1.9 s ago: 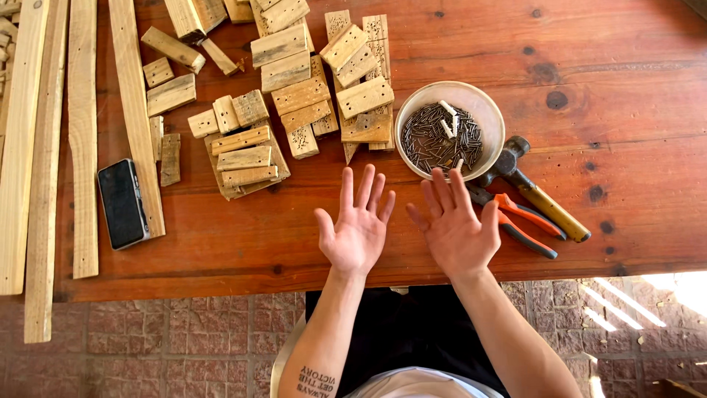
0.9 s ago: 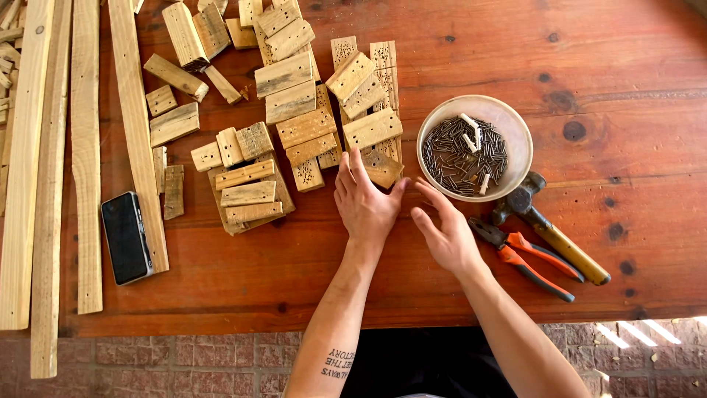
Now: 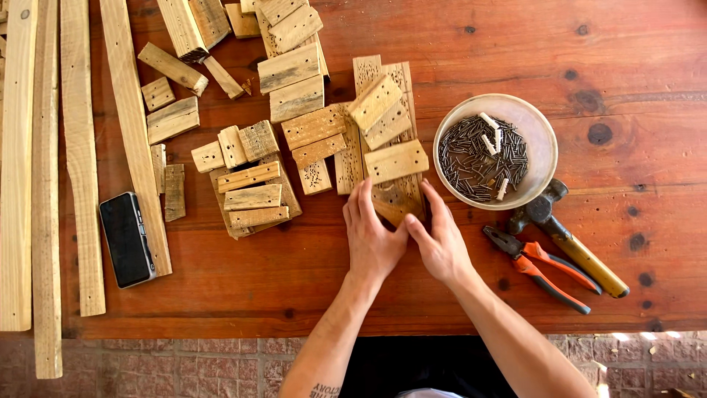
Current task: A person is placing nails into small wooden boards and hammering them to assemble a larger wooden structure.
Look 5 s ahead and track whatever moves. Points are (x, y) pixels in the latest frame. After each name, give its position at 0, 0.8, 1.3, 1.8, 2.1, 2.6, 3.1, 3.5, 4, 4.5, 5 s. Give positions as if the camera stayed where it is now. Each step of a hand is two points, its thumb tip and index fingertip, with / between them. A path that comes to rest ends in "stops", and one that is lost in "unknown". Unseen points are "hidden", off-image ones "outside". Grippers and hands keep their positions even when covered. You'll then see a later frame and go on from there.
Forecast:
wooden assembly of planks with small cross boards: (389, 146) (408, 201) stops
narrow plank riddled with holes: (347, 155) (363, 202) (360, 197) (343, 178) stops
small wooden board with holes: (374, 101) (374, 101) (374, 101) (374, 101) (402, 152) (407, 143) (400, 153) stops
small metal nail: hidden hidden hidden hidden hidden hidden hidden hidden (457, 239) (429, 250) (423, 250)
left hand: (408, 217)/(368, 177) (413, 280)/(394, 257) (375, 249)/(375, 226) (361, 221)/(361, 205) (398, 180)/(383, 153) (394, 161)/(405, 154) (404, 205)/(410, 199) (417, 259)/(418, 248) (428, 266)/(429, 256) (416, 269)/(417, 264) (417, 269)/(419, 264)
right hand: (408, 218)/(422, 183) (434, 284)/(445, 248) (432, 276)/(443, 245) (444, 259)/(450, 232) (459, 220)/(471, 196) (474, 221)/(468, 205) (477, 192)/(477, 193) (475, 184)/(480, 183) (461, 241)/(453, 236) (440, 252)/(433, 249) (441, 251)/(433, 251)

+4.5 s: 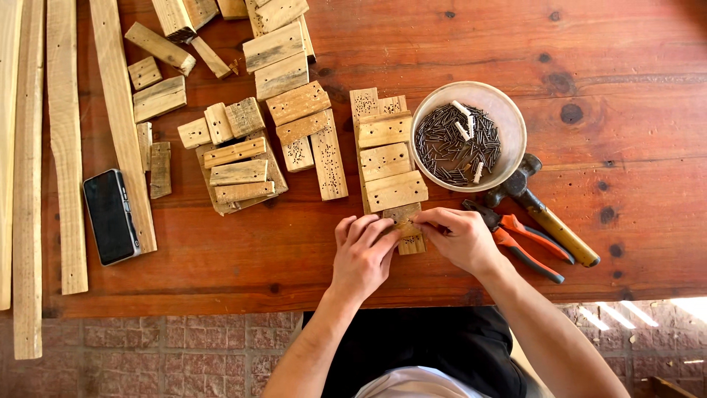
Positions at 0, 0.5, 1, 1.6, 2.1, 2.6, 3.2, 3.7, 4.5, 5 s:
hammer with yellow handle: (538, 210) (538, 210) (538, 210) (541, 209) (496, 238) (452, 239) (450, 244) (453, 241) (500, 250) (478, 253)
left hand: (398, 240)/(399, 234) (398, 239)/(401, 235) (411, 231)/(409, 221) (412, 224)/(409, 222) (410, 226)/(410, 223) (408, 227)/(410, 223) (408, 225)/(407, 222) (396, 240)/(392, 227) (398, 242)/(393, 228) (405, 231)/(401, 221)
right hand: (421, 223)/(414, 219) (422, 222)/(414, 221) (489, 233)/(488, 227) (539, 217)/(551, 207) (504, 260)/(498, 262) (455, 261)/(455, 260) (451, 264)/(453, 263) (456, 263)/(454, 271) (491, 272)/(480, 279) (480, 272)/(480, 269)

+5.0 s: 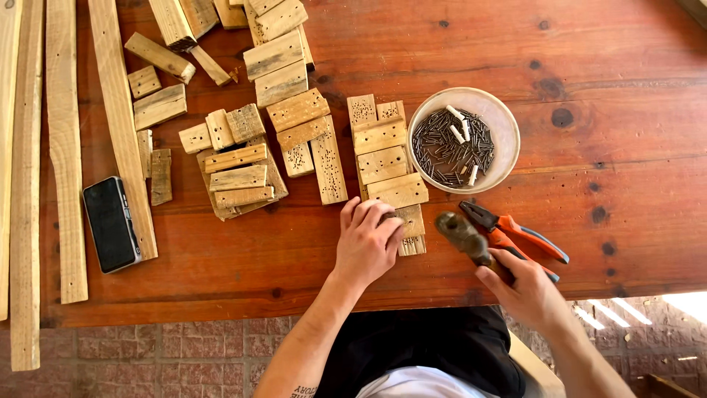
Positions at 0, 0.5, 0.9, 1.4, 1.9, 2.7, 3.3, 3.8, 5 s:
hammer with yellow handle: (478, 252) (468, 259) (468, 254) (469, 251) (464, 255) (434, 253) (425, 250) (406, 253) (470, 261)
left hand: (407, 231)/(403, 223) (408, 222)/(411, 224) (439, 166)/(438, 162) (437, 159)/(439, 156) (382, 223)/(383, 219) (377, 235)/(376, 224) (379, 248)/(368, 227) (381, 245)/(372, 227) (400, 213)/(400, 199)
right hand: (481, 271)/(480, 268) (479, 275)/(485, 251) (476, 270)/(482, 248) (475, 268)/(480, 247) (475, 273)/(481, 248) (443, 273)/(435, 260) (436, 272)/(433, 256) (419, 274)/(420, 259) (479, 278)/(486, 255)

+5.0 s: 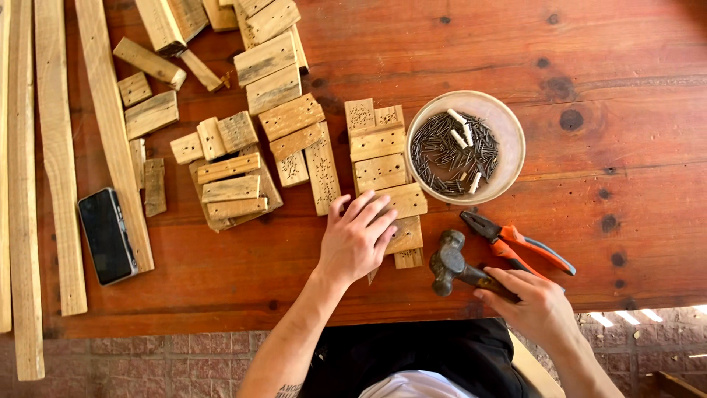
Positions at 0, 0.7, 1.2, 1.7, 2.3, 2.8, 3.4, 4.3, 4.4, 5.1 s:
hammer with yellow handle: (470, 275) (464, 279) (463, 274) (462, 274) (464, 274) (456, 231) (456, 224) (445, 239) (458, 253) (466, 270)
left hand: (396, 228)/(395, 213) (431, 175)/(427, 174) (425, 173)/(425, 170) (407, 192)/(412, 186) (402, 206)/(411, 193) (403, 210)/(402, 200) (394, 216)/(396, 209) (395, 217)/(396, 211) (401, 211)/(400, 205) (435, 167)/(436, 174)
right hand: (480, 293)/(487, 268) (471, 291)/(479, 268) (472, 291)/(477, 266) (471, 291)/(476, 267) (471, 293)/(477, 268) (463, 253)/(457, 233) (465, 245)/(460, 229) (459, 255)/(454, 240) (467, 265)/(459, 256) (475, 284)/(473, 270)

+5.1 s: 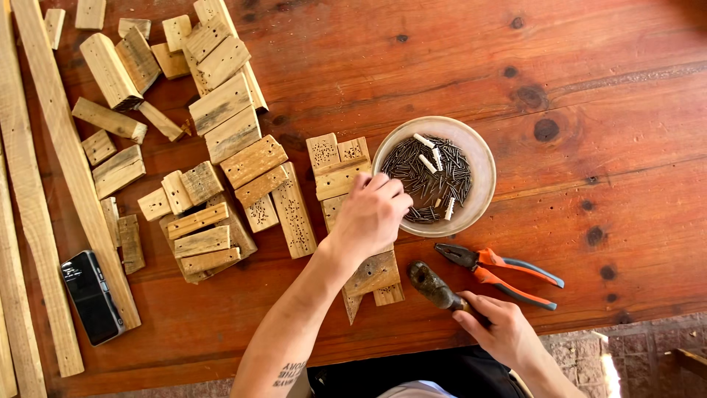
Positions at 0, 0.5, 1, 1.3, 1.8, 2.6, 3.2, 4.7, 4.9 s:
hammer with yellow handle: (450, 298) (452, 297) (458, 289) (448, 284) (383, 264) (378, 270) (377, 274) (382, 279) (374, 272)
small metal nail: hidden hidden (335, 249) (337, 260) (332, 259) (331, 262) hidden hidden hidden
left hand: (402, 204)/(403, 210) (406, 196)/(413, 198) (339, 249)/(337, 245) (342, 262)/(339, 260) (337, 260)/(328, 257) (335, 262)/(326, 263) (335, 270)/(321, 256) stops
right hand: (459, 314)/(457, 297) (459, 314)/(457, 295) (466, 308)/(459, 293) (455, 301)/(458, 317) (401, 284)/(393, 269) (388, 289)/(385, 272) (391, 296)/(385, 276) (393, 305)/(386, 282) (387, 291)/(385, 278)

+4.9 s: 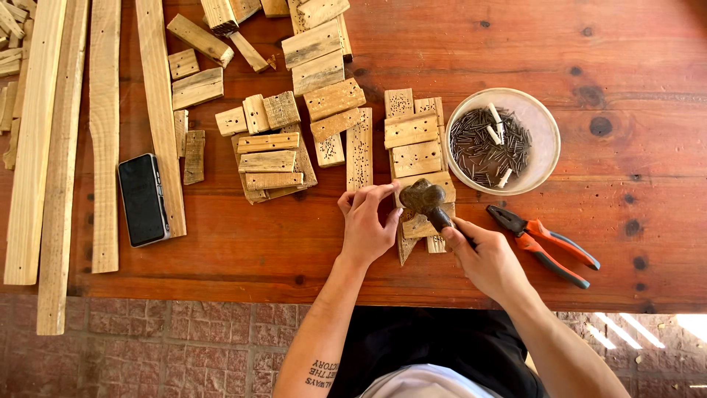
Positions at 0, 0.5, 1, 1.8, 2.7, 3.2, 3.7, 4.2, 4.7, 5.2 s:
hammer with yellow handle: (436, 213) (479, 235) (497, 256) (501, 259) (504, 256) (503, 257) (506, 254) (507, 253) stops
wooden assembly of planks with small cross boards: (419, 175) (418, 175) (420, 186) (419, 192) (419, 192) (419, 192) (419, 192) (415, 195) (422, 216) (423, 214)
left hand: (399, 209)/(392, 187) (406, 207)/(413, 196) (411, 214)/(413, 210) (479, 165)/(479, 166) (480, 171)/(489, 177) (472, 161)/(477, 157) (414, 144)/(418, 143) (422, 110)/(426, 110) (423, 131)/(426, 129) (424, 199)/(441, 193)
right hand: (449, 229)/(443, 223) (492, 257)/(488, 243) (510, 274)/(505, 262) (508, 274)/(505, 257) (512, 272)/(506, 253) (512, 271)/(506, 255) (513, 270)/(507, 257) stops

